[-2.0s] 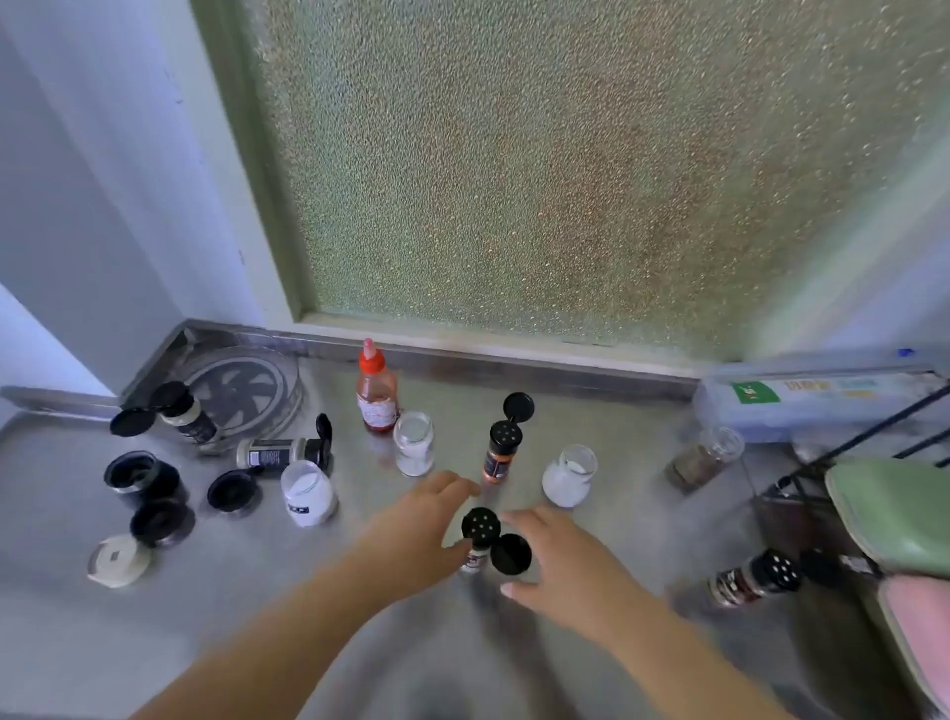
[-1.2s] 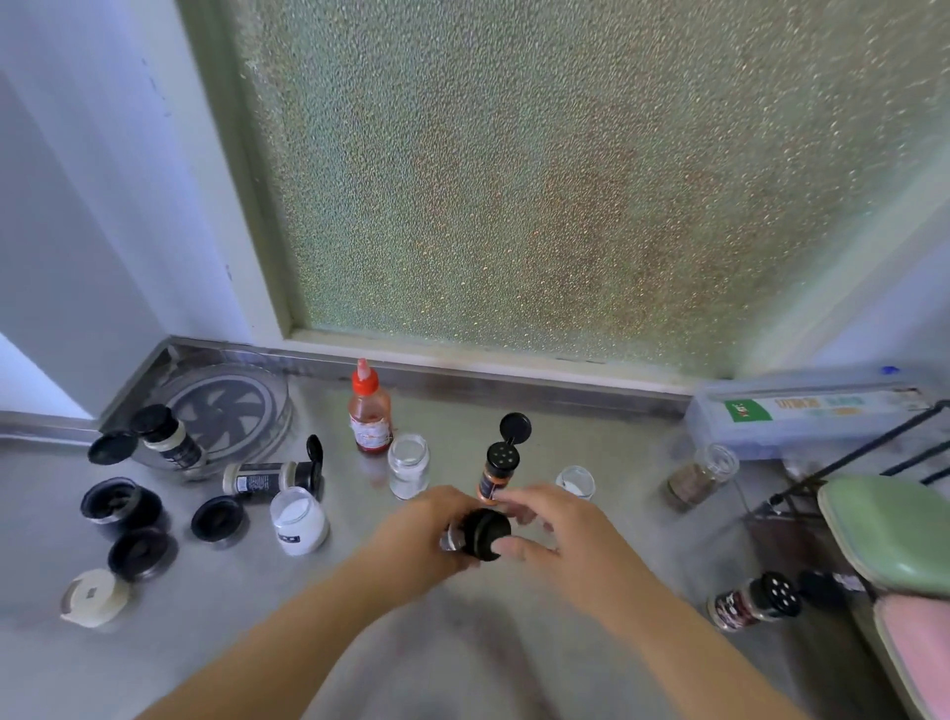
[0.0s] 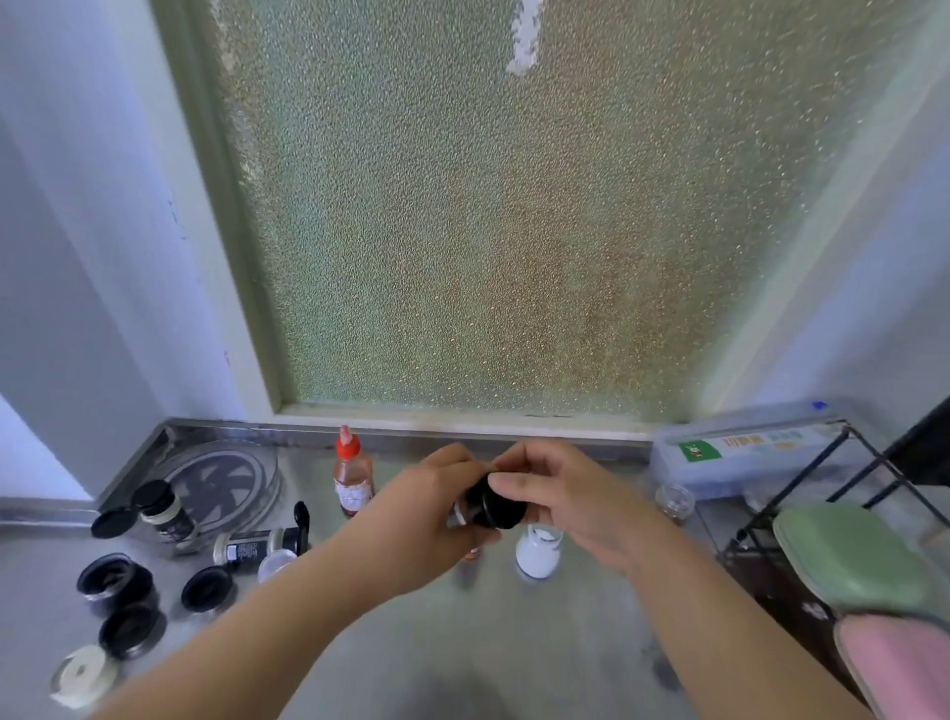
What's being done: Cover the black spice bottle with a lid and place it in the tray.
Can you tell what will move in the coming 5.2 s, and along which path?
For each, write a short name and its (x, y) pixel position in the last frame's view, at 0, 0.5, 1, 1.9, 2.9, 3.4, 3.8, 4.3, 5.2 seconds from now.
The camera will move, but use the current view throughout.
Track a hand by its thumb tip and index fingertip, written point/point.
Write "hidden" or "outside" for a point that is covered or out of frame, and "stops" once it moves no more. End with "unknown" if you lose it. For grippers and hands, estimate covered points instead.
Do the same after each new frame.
black-capped spice bottle with black and white label: (484, 505) (492, 479) (484, 460) (485, 461) (407, 476) (220, 500) (192, 474) (184, 486) hidden
black-labelled spice bottle with beige powder: (165, 512) (165, 512) (165, 512) (165, 512) (165, 512) (165, 512) (156, 504) (178, 517) (170, 402)
left hand: (500, 528)/(513, 490) (514, 502)/(503, 471) (523, 518)/(457, 447) (486, 484)/(487, 437) (421, 506)/(422, 456) (237, 528)/(237, 506) (123, 493)/(125, 459) (144, 516)/(134, 482) (137, 411)/(119, 366)
right hand: (480, 482)/(485, 478) (492, 446)/(488, 442) (489, 484)/(486, 438) (507, 457)/(498, 451) (426, 473)/(414, 427) (215, 510)/(204, 462) (183, 478)/(181, 451) (169, 507)/(149, 446) (64, 403)/(112, 368)

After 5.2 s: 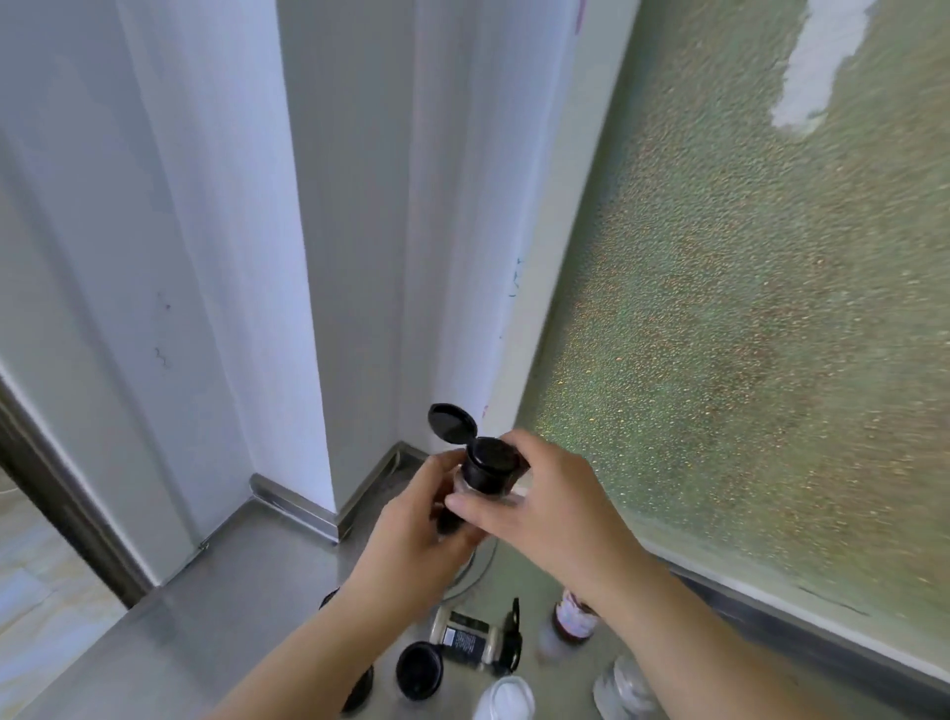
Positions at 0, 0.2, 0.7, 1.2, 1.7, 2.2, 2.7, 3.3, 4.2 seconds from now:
black-labelled spice bottle with beige powder: (475, 481) (581, 536) (751, 621) (814, 598) (815, 591) (814, 636) (831, 664) (666, 627) (396, 545)
left hand: (486, 517)/(485, 460) (616, 571)/(618, 501) (836, 644)/(789, 560) (899, 644)/(864, 587) (853, 646)/(865, 554) outside/(843, 590) outside/(855, 608) (663, 646)/(635, 588) (406, 556)/(401, 514)
right hand: (444, 501)/(476, 459) (641, 574)/(569, 441) (848, 601)/(830, 523) (927, 598)/(907, 514) outside/(865, 572) outside/(828, 592) outside/(857, 605) (690, 638)/(659, 557) (472, 570)/(470, 542)

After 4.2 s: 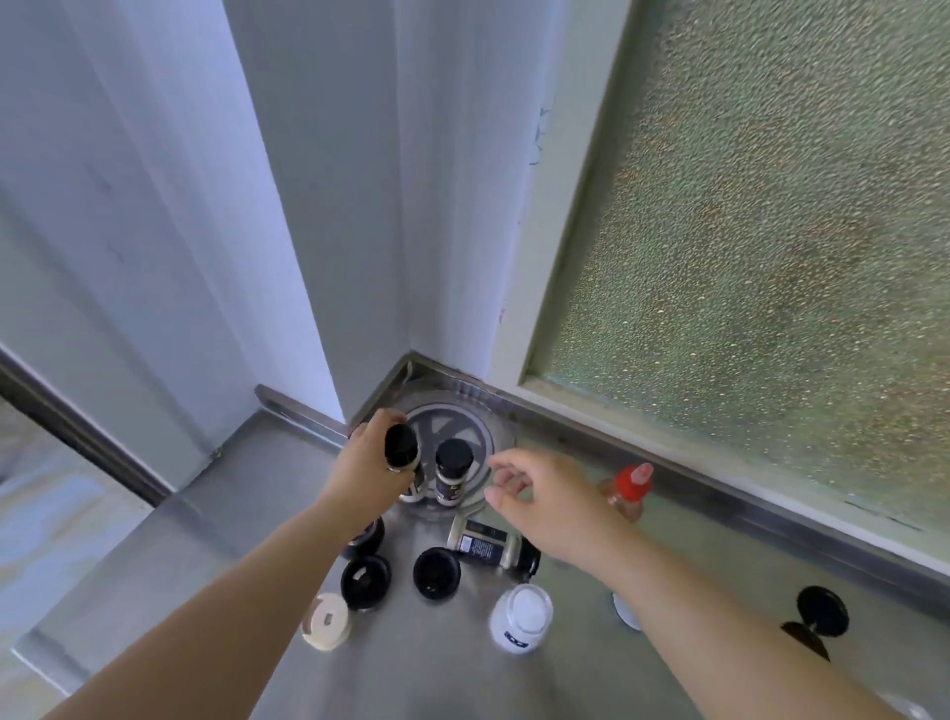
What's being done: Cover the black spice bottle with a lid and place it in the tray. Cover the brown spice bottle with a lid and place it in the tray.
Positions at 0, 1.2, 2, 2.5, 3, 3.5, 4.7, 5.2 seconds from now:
brown spice bottle with black flip cap: (803, 641) (789, 657) outside outside outside outside outside (738, 457)
left hand: (416, 468)/(408, 425) (807, 697)/(782, 611) outside outside outside outside outside (809, 556)/(816, 477)
right hand: (485, 484)/(482, 455) outside/(882, 673) outside outside outside outside outside (876, 550)/(858, 418)

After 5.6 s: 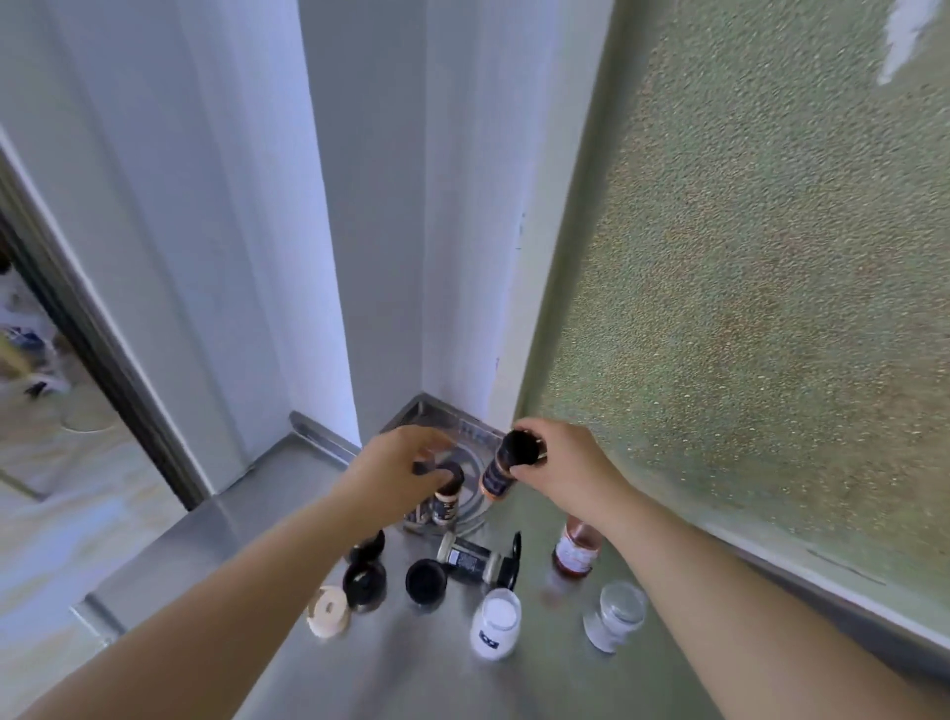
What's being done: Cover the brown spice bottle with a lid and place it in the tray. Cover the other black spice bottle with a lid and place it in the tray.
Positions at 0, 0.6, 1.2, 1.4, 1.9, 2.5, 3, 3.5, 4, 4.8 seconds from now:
brown spice bottle with black flip cap: (508, 463) (473, 473) (457, 498) stops
black-labelled spice bottle with flip cap: (475, 561) (475, 561) (475, 561) (496, 574) (528, 453) (629, 422) (647, 426) (610, 419) (632, 414) (555, 438)
left hand: (449, 468)/(457, 441) (445, 513)/(457, 496) (453, 536)/(469, 515) (475, 558)/(493, 540) (543, 475)/(545, 437) (682, 451)/(684, 449) (703, 466)/(704, 452) (653, 468)/(664, 398) (682, 469)/(687, 420) (570, 492)/(563, 425)
right hand: (512, 470)/(508, 431) (470, 479)/(465, 445) (485, 492)/(488, 440) (514, 510)/(512, 472) (586, 426)/(591, 415) (709, 415)/(682, 362) (734, 453)/(718, 364) (684, 459)/(667, 375) (721, 393)/(700, 419) (572, 451)/(573, 400)

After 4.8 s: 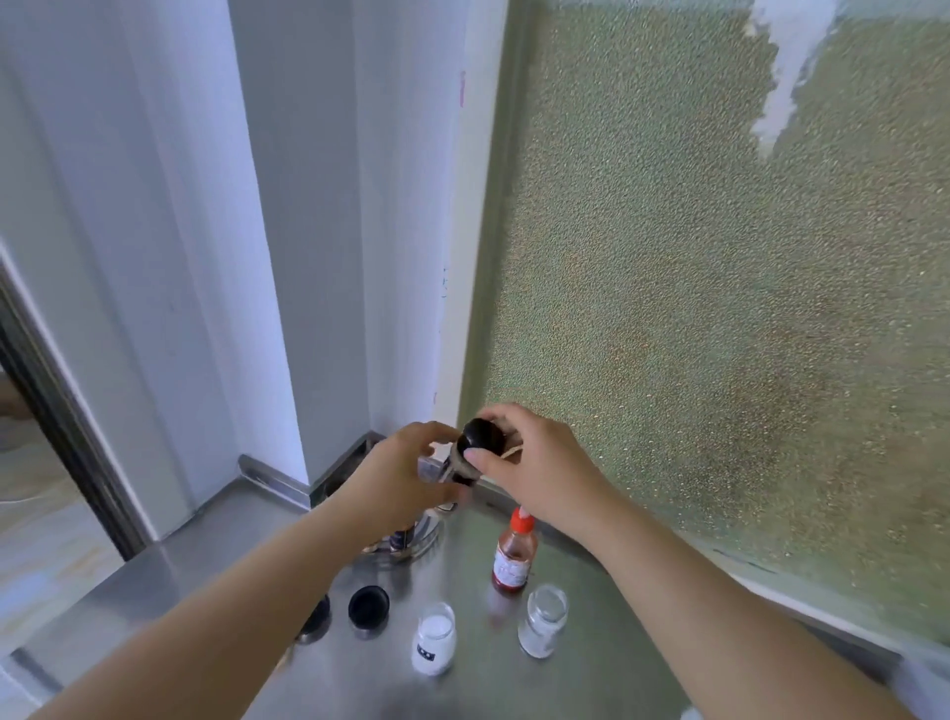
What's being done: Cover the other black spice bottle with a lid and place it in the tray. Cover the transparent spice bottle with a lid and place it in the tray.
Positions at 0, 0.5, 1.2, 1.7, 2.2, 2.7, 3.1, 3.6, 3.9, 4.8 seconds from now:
black-labelled spice bottle with flip cap: (471, 453) (437, 485) (419, 501) (422, 508) stops
transparent glass spice bottle: (543, 621) (543, 621) (543, 621) (543, 621) (543, 621) (534, 618) (450, 546) (276, 587) (248, 601) (403, 443)
silver and black round lid: (368, 607) (368, 607) (368, 607) (368, 607) (368, 607) (368, 607) (368, 607) (368, 607) (358, 609) (425, 397)
left hand: (472, 490)/(466, 436) (362, 501)/(366, 475) (297, 530)/(302, 514) (402, 548)/(412, 532) (481, 593)/(491, 577) (445, 617)/(457, 592) (457, 590)/(447, 521) (300, 618)/(269, 577) (267, 623)/(241, 588) (425, 474)/(412, 409)
right hand: (468, 453)/(472, 414) (426, 488)/(424, 460) (388, 491)/(378, 466) (462, 539)/(453, 513) (572, 629)/(576, 574) (515, 621)/(530, 588) (423, 574)/(443, 519) (380, 596)/(383, 560) (352, 633)/(352, 583) (415, 425)/(412, 373)

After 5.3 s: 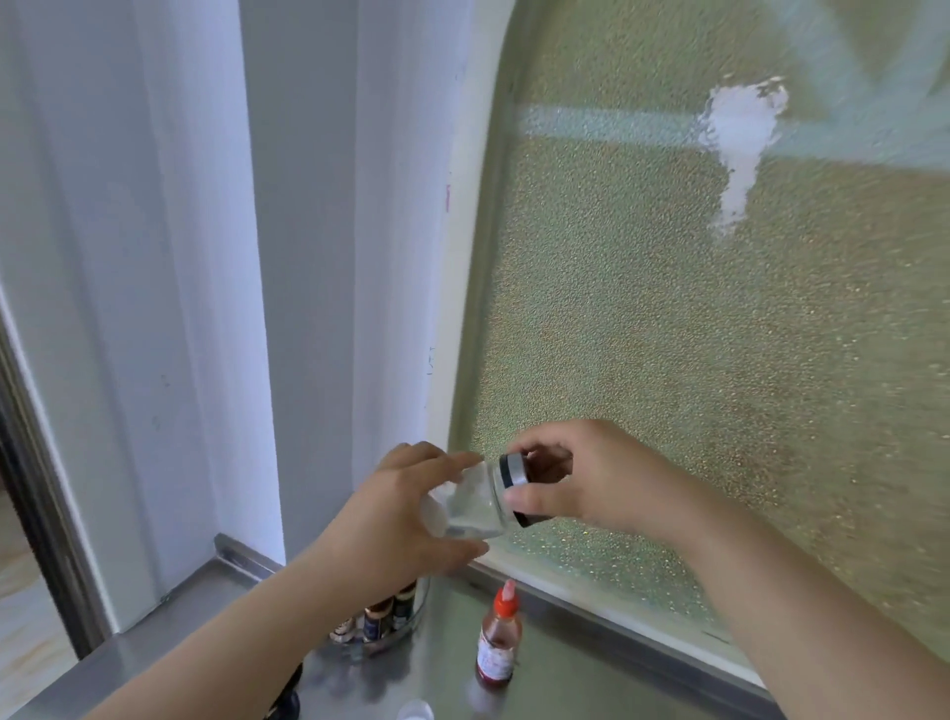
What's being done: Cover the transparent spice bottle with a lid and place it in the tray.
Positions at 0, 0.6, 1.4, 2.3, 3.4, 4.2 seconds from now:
transparent glass spice bottle: (468, 500) (471, 533) (470, 513) (465, 491) (472, 491) (406, 508)
silver and black round lid: (517, 488) (528, 518) (561, 467) (528, 488) (554, 506) (462, 501)
left hand: (491, 554)/(494, 455) (509, 586)/(499, 484) (494, 582)/(484, 476) (495, 549)/(493, 441) (515, 568)/(503, 441) (440, 572)/(432, 453)
right hand: (492, 499)/(497, 467) (504, 540)/(493, 496) (551, 534)/(514, 433) (497, 456)/(497, 467) (541, 504)/(492, 404) (426, 480)/(434, 483)

